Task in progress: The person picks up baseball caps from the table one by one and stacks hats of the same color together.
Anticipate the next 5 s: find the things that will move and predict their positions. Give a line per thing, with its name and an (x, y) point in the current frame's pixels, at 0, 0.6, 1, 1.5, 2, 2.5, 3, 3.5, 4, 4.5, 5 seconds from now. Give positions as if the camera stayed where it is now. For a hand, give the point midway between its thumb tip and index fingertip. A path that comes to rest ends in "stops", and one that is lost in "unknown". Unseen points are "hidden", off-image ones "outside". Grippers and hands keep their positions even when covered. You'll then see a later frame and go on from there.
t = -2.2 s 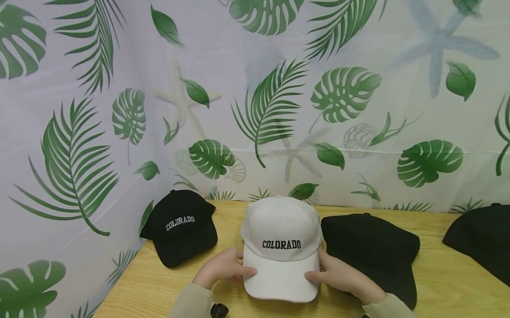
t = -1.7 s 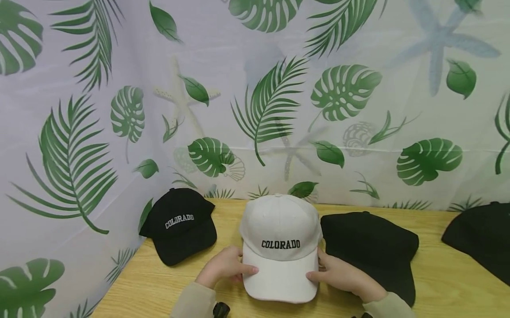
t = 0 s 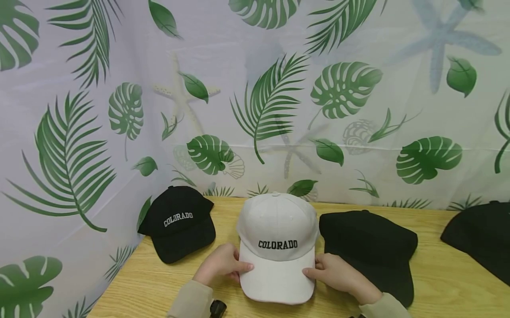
plain black baseball cap: (372, 251) (372, 251) (372, 251) (371, 248) (370, 247) (369, 253) (366, 261) (368, 257) stops
left hand: (256, 259) (268, 251) (311, 264) (363, 296) (372, 288) (372, 293) (372, 299) (378, 305) stops
right hand: (309, 261) (333, 258) (358, 280) (371, 284) (378, 254) (367, 202) (357, 213) (364, 208) (366, 206) (361, 207) (367, 205)

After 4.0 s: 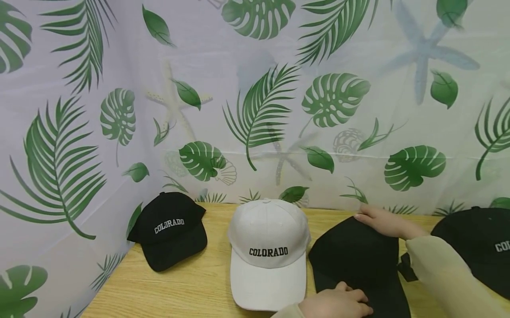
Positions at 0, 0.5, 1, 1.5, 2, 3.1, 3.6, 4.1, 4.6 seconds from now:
left hand: (368, 311) (368, 310) (368, 309) (366, 305) (329, 264) (208, 240) (200, 243) (196, 242) (198, 223)
right hand: (356, 213) (350, 214) (356, 212) (364, 228) (361, 235) (354, 239) (353, 240) stops

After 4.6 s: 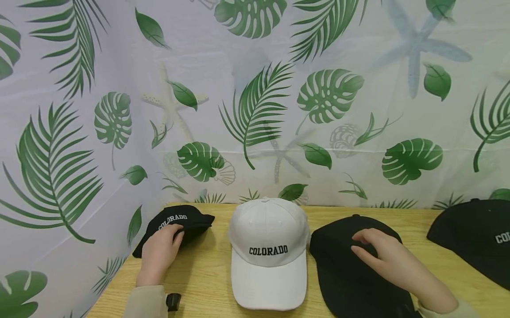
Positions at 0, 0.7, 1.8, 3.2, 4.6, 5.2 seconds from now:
black COLORADO baseball cap: (173, 225) (176, 229) (234, 187) (356, 212) (356, 244) (357, 254)
left hand: (198, 224) (189, 217) (231, 213) (336, 229) (354, 265) (351, 276)
right hand: (350, 238) (348, 240) (345, 243) (394, 232) (389, 266) (383, 284)

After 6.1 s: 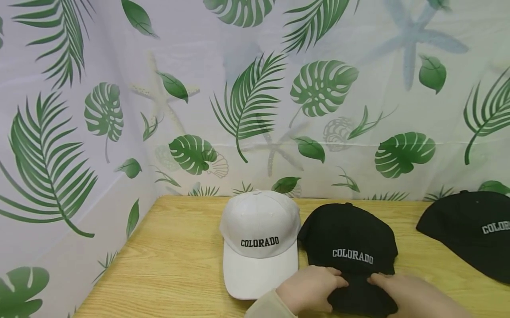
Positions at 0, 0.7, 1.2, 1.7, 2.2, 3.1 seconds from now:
black COLORADO baseball cap: (351, 256) (355, 257) (358, 258) (358, 258) (362, 262) (361, 264)
left hand: (341, 284) (342, 286) (330, 240) (326, 227) (325, 228) (338, 253)
right hand: (373, 290) (389, 269) (392, 253) (391, 221) (393, 225) (394, 227)

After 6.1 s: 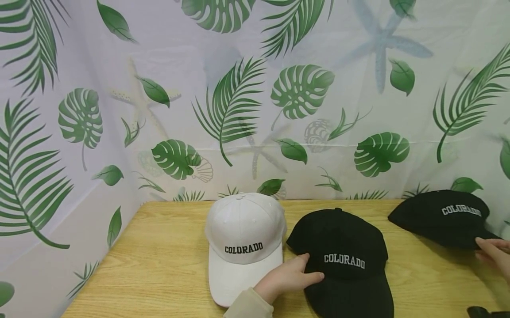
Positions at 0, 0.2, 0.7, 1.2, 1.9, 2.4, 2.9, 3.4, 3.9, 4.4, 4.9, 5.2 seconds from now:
black COLORADO baseball cap: hidden (448, 220) (442, 212) (417, 199) (349, 224) (348, 227) (344, 229) (345, 237) (343, 239) (344, 249) (343, 258) (343, 261)

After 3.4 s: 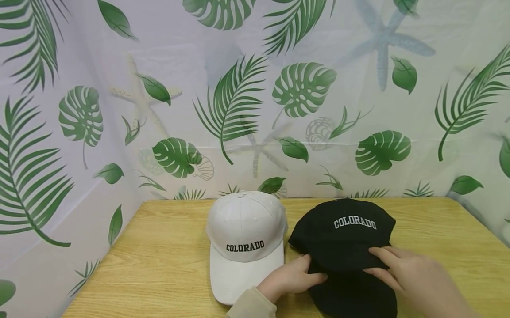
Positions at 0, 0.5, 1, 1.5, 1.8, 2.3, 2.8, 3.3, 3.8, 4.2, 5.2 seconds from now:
black COLORADO baseball cap: (347, 235) (345, 238) (345, 247) (344, 256) (345, 259) (343, 257) (345, 258) (344, 259) (348, 259) stops
left hand: (324, 257) (327, 258) (314, 270) (315, 266) (320, 271) (326, 275) (327, 275) (328, 277) (330, 278) (329, 277) (315, 211)
right hand: (364, 253) (358, 257) (363, 277) (365, 289) (365, 292) (363, 263) (382, 227) (380, 224) (379, 227) (382, 227) (369, 213)

